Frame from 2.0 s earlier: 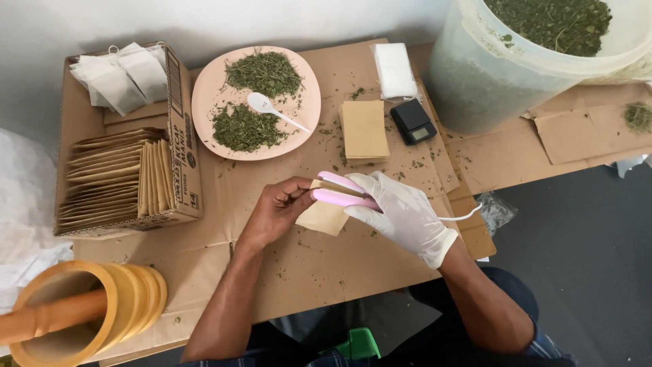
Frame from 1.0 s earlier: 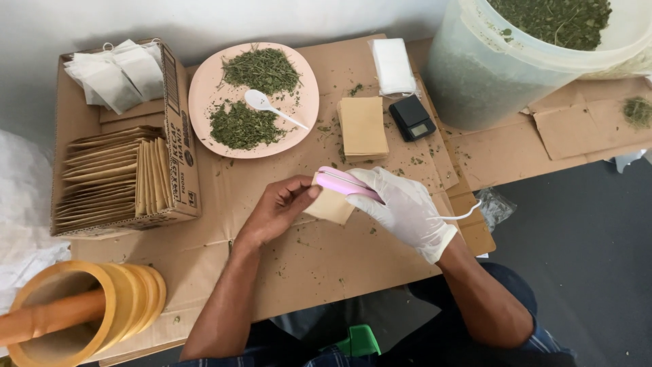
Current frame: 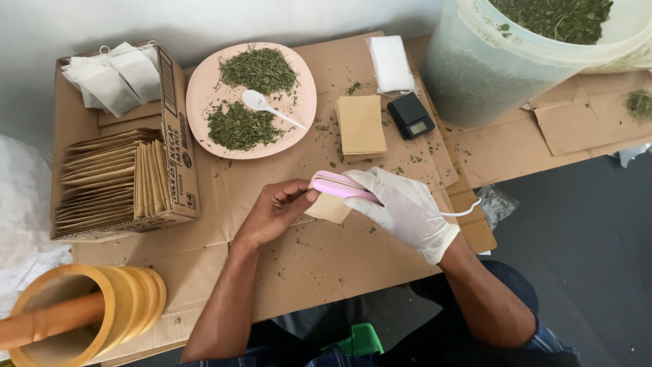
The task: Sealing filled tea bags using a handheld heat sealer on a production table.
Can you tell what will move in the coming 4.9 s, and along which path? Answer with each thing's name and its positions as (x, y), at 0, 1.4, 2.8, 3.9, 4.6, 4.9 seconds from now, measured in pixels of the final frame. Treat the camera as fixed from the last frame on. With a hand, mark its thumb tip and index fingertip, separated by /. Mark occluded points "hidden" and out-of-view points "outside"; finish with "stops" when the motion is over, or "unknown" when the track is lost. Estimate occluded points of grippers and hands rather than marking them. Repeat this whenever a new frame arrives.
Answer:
pink handheld heat sealer: (344, 187) (332, 194) stops
brown paper sachet: (330, 205) (321, 213) (322, 207) (319, 212) stops
left hand: (316, 195)/(326, 188) (321, 205)/(322, 181) (327, 207)/(325, 169) (322, 201)/(324, 176) stops
right hand: (347, 203)/(348, 175) (341, 203)/(335, 184) (340, 202)/(337, 174) (337, 201)/(332, 180) stops

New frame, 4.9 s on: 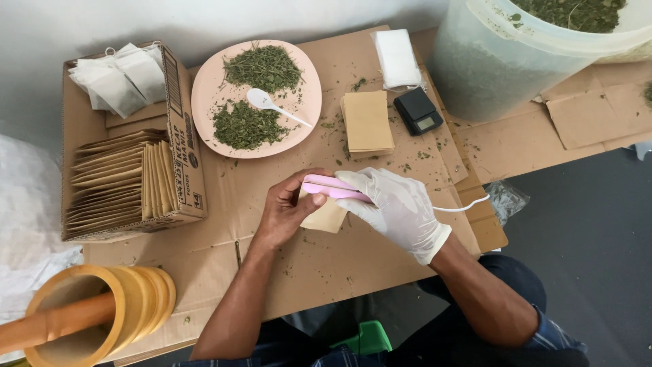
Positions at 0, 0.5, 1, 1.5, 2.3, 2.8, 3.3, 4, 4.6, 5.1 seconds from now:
pink handheld heat sealer: (337, 189) (343, 180) (349, 172) (349, 173) (342, 176) (345, 173) (344, 177) (338, 183) stops
brown paper sachet: (325, 211) (327, 201) (335, 196) (333, 194) (312, 197) (314, 196) (314, 200) (308, 206) stops
left hand: (328, 197)/(330, 174) (330, 196)/(329, 161) (312, 186)/(325, 177) (310, 177)/(327, 185) (284, 174)/(300, 181) (288, 189)/(297, 176) (285, 189)/(294, 177) (281, 195)/(290, 190) (285, 192)/(292, 183) (291, 195)/(297, 182)
right hand: (340, 200)/(335, 177) (348, 190)/(344, 169) (356, 182)/(353, 160) (354, 182)/(353, 159) (341, 187)/(344, 165) (343, 181)/(343, 169) (344, 184)/(340, 173) (334, 184)/(329, 180) (337, 186)/(329, 182) (338, 189)/(335, 183)

